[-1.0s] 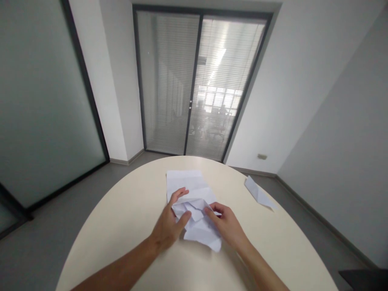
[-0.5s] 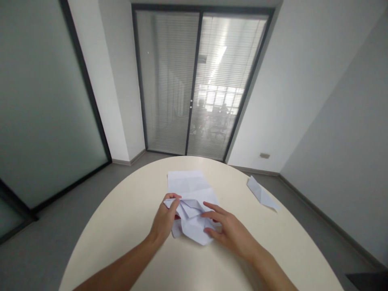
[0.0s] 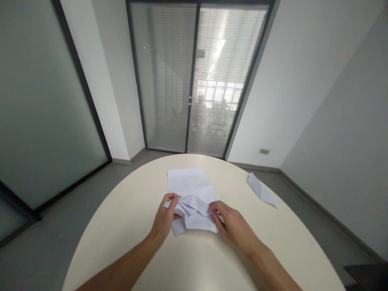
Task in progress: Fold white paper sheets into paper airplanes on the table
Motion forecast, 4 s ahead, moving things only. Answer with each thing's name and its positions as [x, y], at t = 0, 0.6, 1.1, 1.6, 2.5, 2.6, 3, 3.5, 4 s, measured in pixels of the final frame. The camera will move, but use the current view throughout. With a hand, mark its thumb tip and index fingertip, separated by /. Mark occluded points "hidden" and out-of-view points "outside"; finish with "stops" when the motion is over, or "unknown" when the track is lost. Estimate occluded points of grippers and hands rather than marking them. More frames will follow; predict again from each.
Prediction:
creased white paper sheet: [195, 212] [204, 209] [203, 213] [199, 201] [201, 189] [203, 200] [206, 196] [197, 190] [194, 197]
left hand: [178, 197]/[178, 198] [188, 210]/[184, 191] [186, 197]/[183, 205] [180, 193]/[182, 195] [173, 185]/[172, 186] [183, 192]/[182, 187] [188, 195]/[190, 190] [164, 181]/[164, 177] [173, 168]/[174, 167]
right hand: [213, 213]/[209, 214] [232, 193]/[231, 195] [232, 191]/[232, 193] [215, 201]/[216, 190] [234, 194]/[231, 193] [224, 195]/[227, 183] [215, 200]/[215, 185] [222, 197]/[218, 209] [220, 199]/[220, 221]

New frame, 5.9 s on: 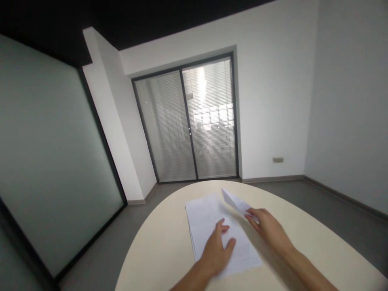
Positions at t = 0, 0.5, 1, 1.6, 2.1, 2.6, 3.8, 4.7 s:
creased white paper sheet: [239, 205] [220, 226] [221, 225] [223, 223] [218, 219] [230, 222] [218, 209] [222, 218]
left hand: [233, 240]/[226, 221] [212, 222]/[212, 212] [212, 220]/[217, 214] [212, 224]/[213, 214] [215, 219]/[204, 209] [214, 220]/[203, 206] [200, 205]/[199, 206] [206, 212]/[210, 207]
right hand: [249, 215]/[246, 213] [228, 239]/[222, 234] [224, 247]/[223, 240] [225, 246]/[223, 249] [234, 229]/[233, 233] [257, 217]/[255, 220] [246, 219]/[245, 224] [243, 226]/[246, 222]

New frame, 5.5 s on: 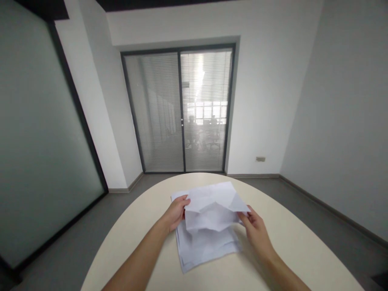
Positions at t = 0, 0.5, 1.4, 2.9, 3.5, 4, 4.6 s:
creased white paper sheet: [214, 207] [205, 209] [198, 220] [198, 223] [199, 225] [199, 225] [195, 222]
left hand: [194, 201]/[196, 197] [182, 189]/[181, 187] [172, 202]/[171, 192] [173, 195]/[174, 195] [191, 206]/[190, 197] [203, 224]/[202, 209] [208, 231]/[204, 212]
right hand: [237, 209]/[232, 207] [231, 221]/[229, 204] [234, 235]/[226, 233] [236, 240]/[232, 238] [227, 245]/[221, 226] [229, 264]/[219, 227] [225, 250]/[219, 225]

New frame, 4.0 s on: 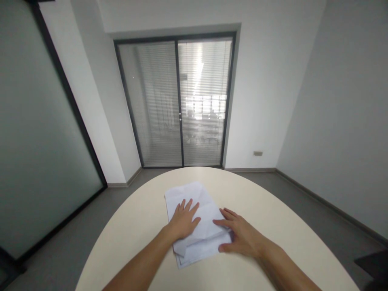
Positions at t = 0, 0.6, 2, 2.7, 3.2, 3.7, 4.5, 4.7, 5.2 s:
creased white paper sheet: [195, 218] [191, 215] [157, 195] stops
stack of white paper sheets: [199, 252] [196, 243] [156, 201] stops
left hand: [199, 218]/[198, 204] [203, 224]/[200, 206] [177, 212]/[177, 208] [204, 213]/[201, 202] [208, 212]/[206, 200] [208, 211]/[206, 200] [207, 211]/[206, 200] [206, 210]/[204, 199] [185, 199]/[177, 192]
right hand: [222, 254]/[214, 220] [219, 242]/[214, 218] [225, 222]/[222, 213] [229, 207]/[234, 204] [223, 210]/[223, 198] stops

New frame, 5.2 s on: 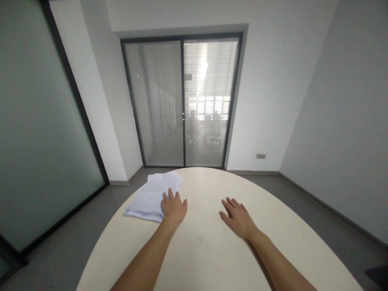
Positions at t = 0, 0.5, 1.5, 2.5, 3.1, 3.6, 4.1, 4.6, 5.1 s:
creased white paper sheet: [155, 196] [153, 196] [153, 196] [209, 200] [215, 211] [221, 222] stops
left hand: [185, 200]/[176, 193] [181, 200]/[176, 198] [182, 199]/[175, 197] [220, 228]/[224, 221] [212, 220]/[205, 204] [213, 223]/[209, 208] [215, 224]/[210, 207] [214, 223]/[210, 207] [211, 220]/[205, 204]
right hand: [222, 213]/[223, 201] [221, 213]/[223, 201] [222, 213]/[223, 201] [242, 195]/[246, 185] [220, 214]/[223, 202] [214, 219]/[214, 205] [225, 209]/[227, 199] [228, 210]/[234, 200] [228, 211]/[233, 201]

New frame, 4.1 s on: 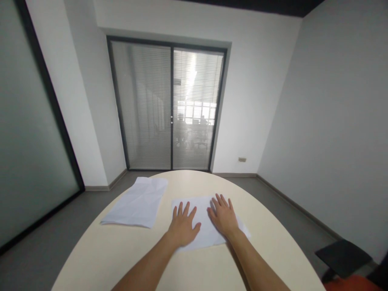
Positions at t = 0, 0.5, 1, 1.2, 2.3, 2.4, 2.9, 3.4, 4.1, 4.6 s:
creased white paper sheet: [205, 221] [204, 222] [203, 222] [202, 221] [196, 216] [196, 216] [196, 217] [198, 218] [207, 205] [189, 204]
left hand: [200, 223]/[196, 207] [199, 223]/[195, 208] [196, 220]/[191, 205] [194, 218]/[188, 204] [195, 219]/[188, 205] [195, 220]/[189, 205] [194, 224]/[188, 209] [190, 220]/[187, 208] [189, 213]/[189, 200] [176, 201]/[169, 190]
right hand: [209, 208]/[211, 200] [212, 209]/[218, 201] [212, 211]/[217, 202] [209, 209]/[210, 203] [202, 215]/[204, 204] [202, 216]/[204, 204] [204, 221]/[200, 212] [210, 212]/[213, 201] [227, 198]/[225, 196] [209, 216]/[203, 218]

